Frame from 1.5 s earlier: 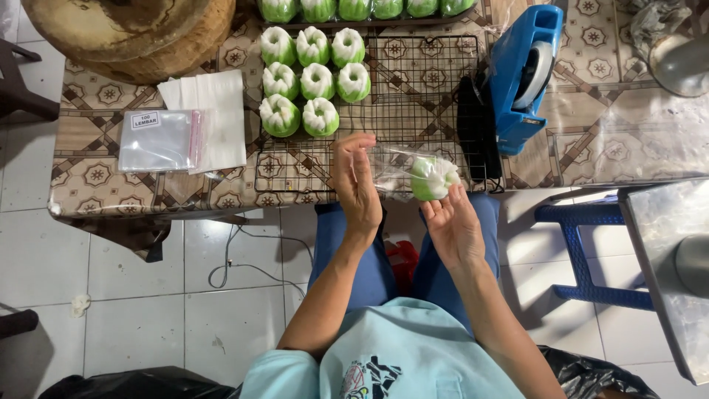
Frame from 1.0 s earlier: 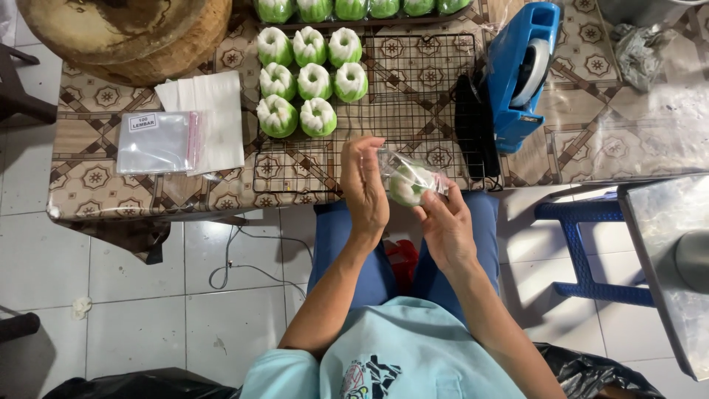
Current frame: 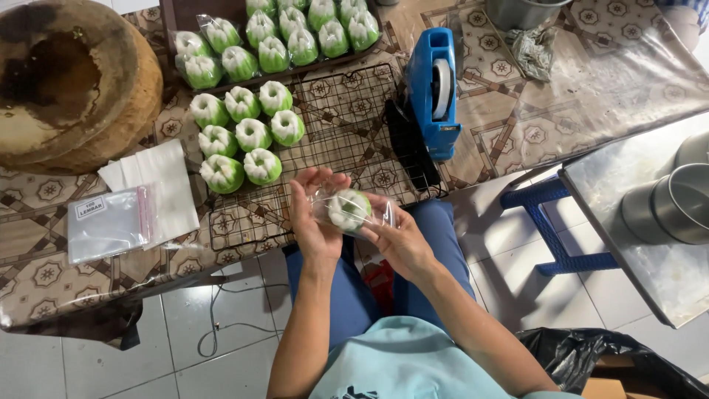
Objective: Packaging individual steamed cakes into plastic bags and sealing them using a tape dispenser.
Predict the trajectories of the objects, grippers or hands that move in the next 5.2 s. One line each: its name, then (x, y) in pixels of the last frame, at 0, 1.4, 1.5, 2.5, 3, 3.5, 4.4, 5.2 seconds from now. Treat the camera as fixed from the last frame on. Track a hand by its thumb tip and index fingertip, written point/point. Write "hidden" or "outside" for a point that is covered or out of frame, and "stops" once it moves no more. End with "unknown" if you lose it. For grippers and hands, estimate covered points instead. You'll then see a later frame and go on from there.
green and white steamed cake in clear plastic bag: (349, 209) (373, 193) (371, 193) (360, 222) (363, 237) (365, 256) (365, 240) (361, 244)
left hand: (287, 184)/(313, 171) (386, 226)/(370, 223) (389, 224)/(370, 224) (325, 202)/(329, 206) (366, 203)/(366, 225) (365, 213)/(365, 220) (358, 210)/(360, 214) (353, 210)/(363, 213)
right hand: (363, 221)/(360, 195) (386, 210)/(381, 195) (385, 209)/(381, 194) (381, 218)/(366, 211) (373, 224)/(357, 214) (380, 245)/(366, 237) (385, 211)/(382, 214) (390, 211)/(383, 211)

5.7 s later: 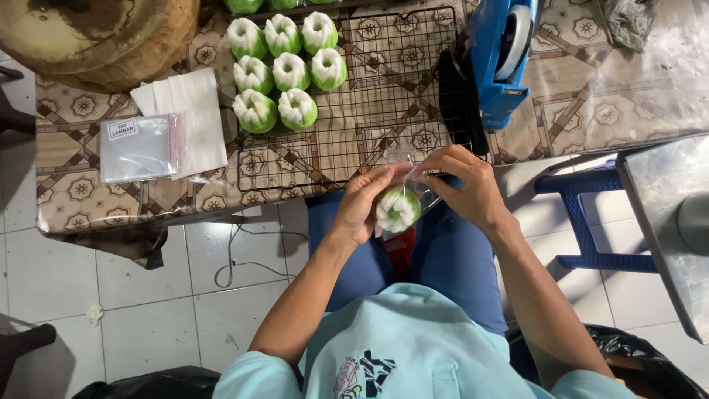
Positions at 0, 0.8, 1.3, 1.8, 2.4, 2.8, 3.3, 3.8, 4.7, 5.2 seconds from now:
green and white steamed cake in clear plastic bag: (398, 208) (399, 206) (404, 208) (407, 209) (406, 209) (408, 212) (406, 213) (407, 212) (404, 223) (387, 216)
thin plastic adhesive backing strip: hidden hidden hidden hidden hidden hidden hidden hidden (439, 173) (460, 93)
left hand: (396, 169)/(410, 167) (396, 167)/(411, 168) (398, 164)/(416, 166) (403, 165)/(416, 171) (402, 163)/(419, 164) (406, 166)/(422, 169) (406, 169)/(422, 168) (407, 167)/(425, 167) (415, 179)/(433, 184) (391, 176)/(410, 179)
right hand: (420, 176)/(420, 168) (429, 168)/(427, 170) (426, 174)/(425, 173) (429, 173)/(427, 172) (433, 174)/(430, 171) (437, 169)/(434, 170) (443, 170)/(440, 171) (443, 169)/(441, 171) (454, 150)/(452, 154) (489, 56)/(488, 60)

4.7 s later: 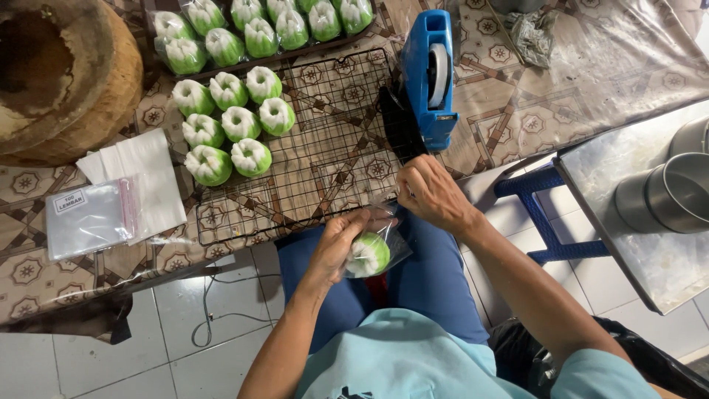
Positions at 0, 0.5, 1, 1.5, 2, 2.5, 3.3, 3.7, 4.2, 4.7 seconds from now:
green and white steamed cake in clear plastic bag: (368, 254) (352, 249) (339, 250) (338, 245) (340, 244) (337, 244) (343, 237) (343, 238) (351, 184) (393, 92)
thin plastic adhesive backing strip: (393, 201) (401, 125) (390, 67) (400, 47) hidden hidden hidden hidden hidden (391, 39)
left hand: (371, 210)/(389, 212) (349, 210)/(368, 210) (331, 215)/(343, 211) (330, 210)/(347, 206) (331, 210)/(346, 206) (328, 208)/(344, 205) (333, 203)/(349, 201) (332, 204)/(344, 203) (341, 146)/(359, 139) (385, 53)/(409, 51)
right hand: (403, 177)/(402, 182) (419, 90)/(419, 94) (403, 45)/(401, 49) (412, 58)/(405, 19) (430, 24)/(419, 24) (402, 40)/(399, 33) (429, 27)/(421, 16) (410, 31)/(406, 33) (392, 41)/(389, 6) (392, 26)/outside

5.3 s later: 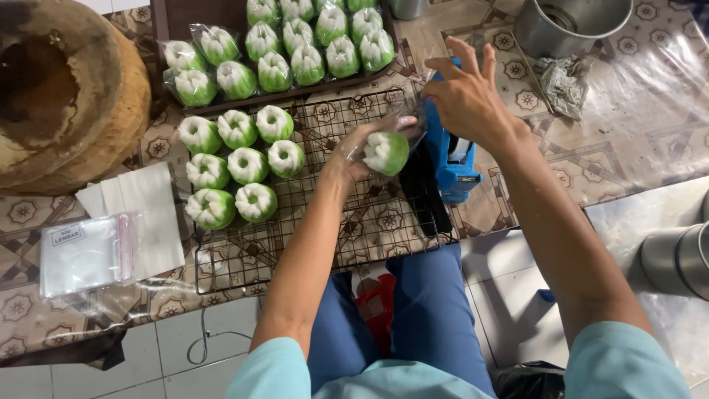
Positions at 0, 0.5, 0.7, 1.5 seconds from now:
green and white steamed cake in clear plastic bag: (385, 152) (379, 156) (385, 160) (372, 173)
thin plastic adhesive backing strip: (421, 98) (419, 106) (418, 120) (415, 144)
left hand: (397, 117)/(415, 121) (390, 121)/(406, 121) (397, 123)/(415, 128) (380, 138)/(397, 140)
right hand: (440, 97)/(423, 100) (448, 107)/(433, 117) (440, 117)/(426, 135) (435, 86)/(437, 98)

